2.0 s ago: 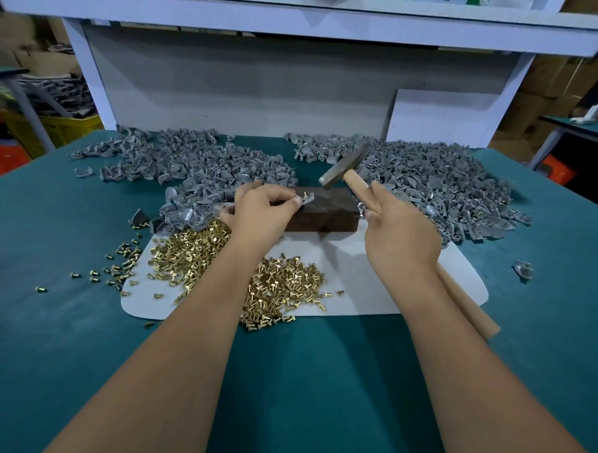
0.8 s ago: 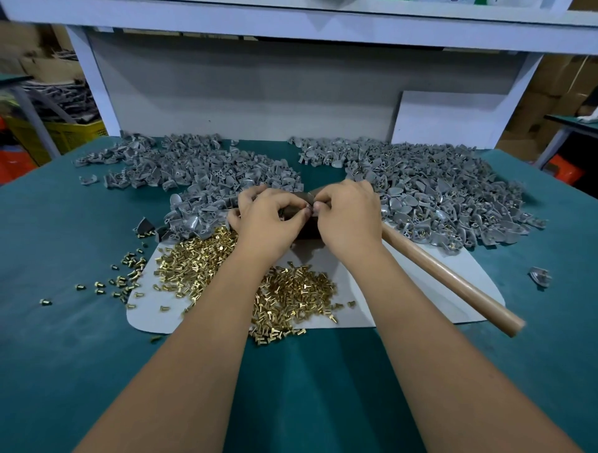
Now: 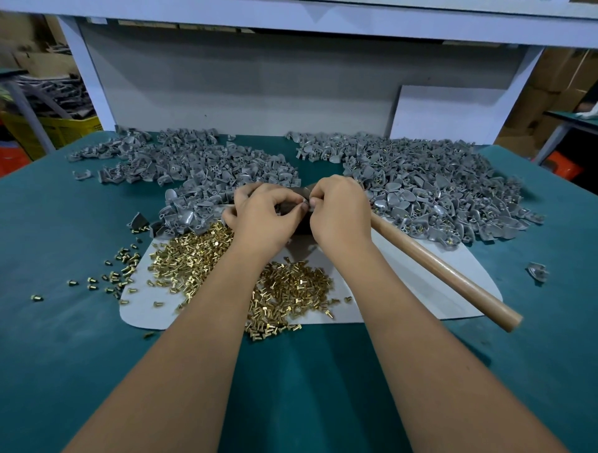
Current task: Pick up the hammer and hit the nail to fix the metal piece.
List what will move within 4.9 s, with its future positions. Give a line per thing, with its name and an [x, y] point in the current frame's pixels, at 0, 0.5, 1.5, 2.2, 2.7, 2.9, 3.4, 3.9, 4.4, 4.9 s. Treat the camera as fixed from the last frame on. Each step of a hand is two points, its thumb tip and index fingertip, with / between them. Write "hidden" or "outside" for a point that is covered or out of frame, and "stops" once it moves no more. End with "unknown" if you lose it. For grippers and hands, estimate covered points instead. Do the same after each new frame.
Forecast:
wooden-handled hammer: [409, 247] [409, 247] [424, 205] [410, 222] [422, 210] [432, 185] [400, 210] [394, 237] stops
right hand: [317, 192]/[311, 198] [319, 191]/[311, 198] [384, 179]/[374, 143] [366, 195]/[349, 154] [368, 185]/[347, 153] [386, 160]/[373, 118] [367, 182]/[359, 179] [358, 199]/[350, 205] [352, 197]/[346, 181] [315, 193]/[313, 195]

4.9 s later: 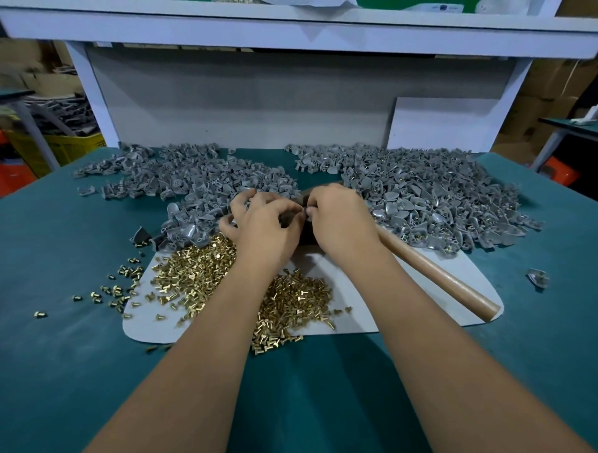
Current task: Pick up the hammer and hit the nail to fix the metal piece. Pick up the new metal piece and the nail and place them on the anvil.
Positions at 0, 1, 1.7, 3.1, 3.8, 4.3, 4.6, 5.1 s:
small grey metal piece: [306, 214] [305, 213] [309, 192] hidden hidden hidden hidden hidden
small grey metal piece: hidden hidden hidden hidden hidden [239, 197] [247, 197] [260, 196]
left hand: [303, 209]/[302, 209] [299, 207]/[302, 210] [297, 194]/[304, 189] [231, 222]/[236, 222] [225, 219]/[237, 214] [231, 198]/[241, 191] [244, 195]/[248, 192] [257, 200]/[259, 191]
right hand: [314, 203]/[312, 206] [315, 206]/[306, 202] [315, 197]/[317, 187] [265, 252]/[260, 248] [260, 263]/[249, 258] [262, 267]/[263, 261] [241, 276]/[235, 266] [260, 266]/[248, 270]

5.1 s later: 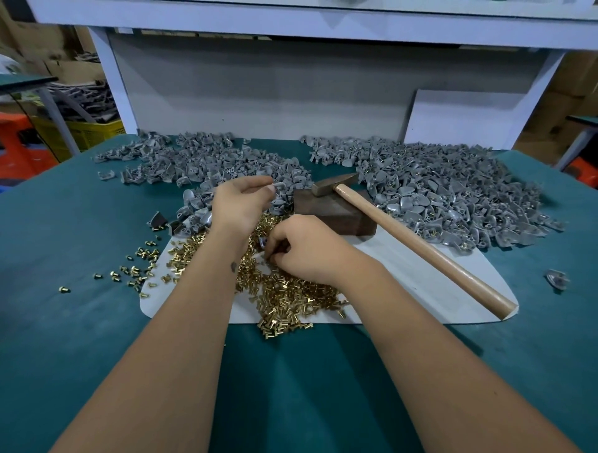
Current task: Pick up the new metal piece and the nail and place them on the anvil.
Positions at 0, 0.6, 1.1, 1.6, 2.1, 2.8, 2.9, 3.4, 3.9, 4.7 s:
small grey metal piece: [276, 185] [317, 198] [313, 195] [314, 205] stops
small brass nail: hidden hidden hidden hidden [324, 187] [318, 185] [320, 186] [329, 192] [319, 202] [320, 199]
left hand: [271, 189]/[274, 181] [306, 198]/[322, 190] [297, 187]/[310, 183] [294, 176]/[305, 178] [317, 199]/[329, 186] [315, 187]/[325, 185] [316, 188]/[328, 187] [309, 205]/[311, 200] stops
right hand: [273, 255]/[261, 258] [348, 189]/[337, 187] [340, 191]/[334, 188] [347, 184]/[344, 174] [323, 190]/[327, 171] [321, 193]/[317, 184] [324, 193]/[320, 186] [334, 192]/[327, 189] [323, 200]/[317, 202] [318, 199]/[316, 192]

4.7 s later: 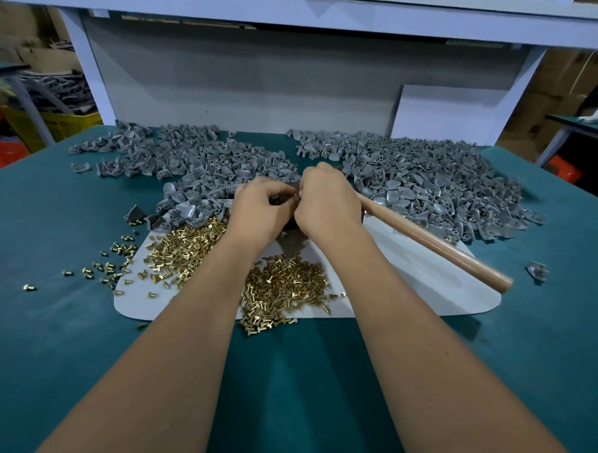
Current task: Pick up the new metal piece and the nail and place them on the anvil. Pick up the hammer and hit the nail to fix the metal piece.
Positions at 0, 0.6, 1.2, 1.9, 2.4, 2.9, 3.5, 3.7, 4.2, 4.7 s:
wooden-handled hammer: [406, 227] [406, 227] [406, 227] [406, 227] [406, 227] [406, 227] [406, 227] [406, 227] [412, 208] [425, 174]
right hand: [304, 193]/[301, 186] [310, 182]/[303, 185] [307, 191]/[302, 195] [308, 191]/[302, 196] [305, 185]/[302, 196] [306, 189]/[302, 196] [318, 183]/[304, 183] [314, 187]/[301, 185] [374, 201]/[382, 211] [380, 185]/[375, 165]

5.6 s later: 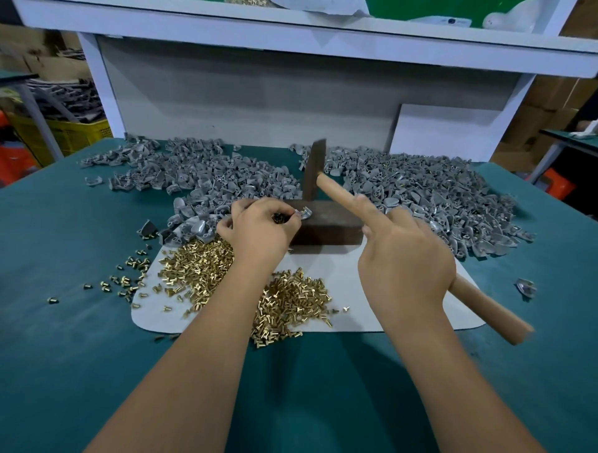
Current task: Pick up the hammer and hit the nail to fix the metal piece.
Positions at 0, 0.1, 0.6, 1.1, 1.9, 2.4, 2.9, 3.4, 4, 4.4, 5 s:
wooden-handled hammer: [402, 238] [400, 232] [398, 228] [395, 246] [401, 245] [403, 262] [397, 257] [391, 244] stops
right hand: [376, 238]/[367, 200] [378, 239]/[369, 201] [382, 233]/[372, 193] [375, 239]/[360, 198] [379, 225]/[378, 198] [383, 239]/[379, 243] [369, 232]/[362, 232] [313, 200]/[323, 209] [317, 218]/[315, 212] [318, 220]/[319, 211] [349, 212]/[358, 230]

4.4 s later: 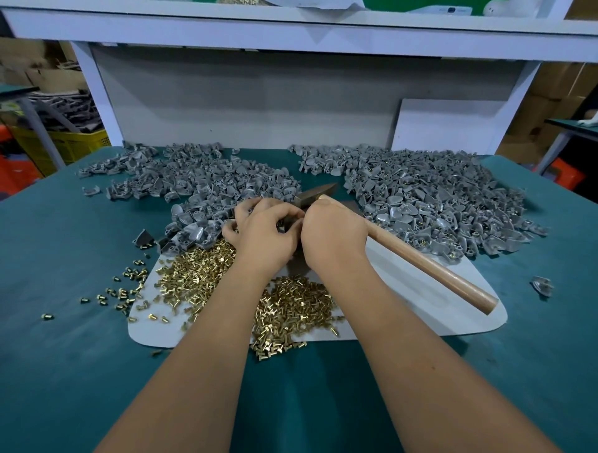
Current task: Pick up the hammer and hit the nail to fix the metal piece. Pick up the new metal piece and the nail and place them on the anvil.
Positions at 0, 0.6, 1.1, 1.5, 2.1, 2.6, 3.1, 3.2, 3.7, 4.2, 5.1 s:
wooden-handled hammer: [397, 246] [394, 244] [406, 231] [436, 215] [418, 235] [408, 238] [405, 252] [398, 248] stops
small grey metal piece: [303, 218] [313, 220] [308, 215] [309, 215] [310, 215] [309, 214] [314, 211] [316, 211] [315, 214] [324, 205] hidden
small brass nail: hidden [313, 217] [308, 213] [309, 213] [310, 213] [309, 212] [314, 208] [316, 208] [315, 211] [323, 204] hidden
left hand: [302, 215]/[304, 216] [303, 215]/[303, 223] [297, 212]/[296, 215] [299, 212]/[298, 216] [299, 212]/[298, 217] [299, 213]/[300, 219] [303, 210]/[306, 215] [306, 211]/[309, 214] [304, 212]/[315, 215] [305, 206]/[315, 207] [232, 231]/[239, 219]
right hand: [320, 223]/[320, 213] [352, 213]/[362, 232] [376, 205]/[386, 205] [389, 194]/[375, 153] [374, 217]/[353, 172] [384, 211]/[380, 174] [373, 219]/[363, 209] [365, 212]/[359, 207] [323, 220]/[306, 195] [329, 207]/[319, 195] [298, 236]/[286, 235]

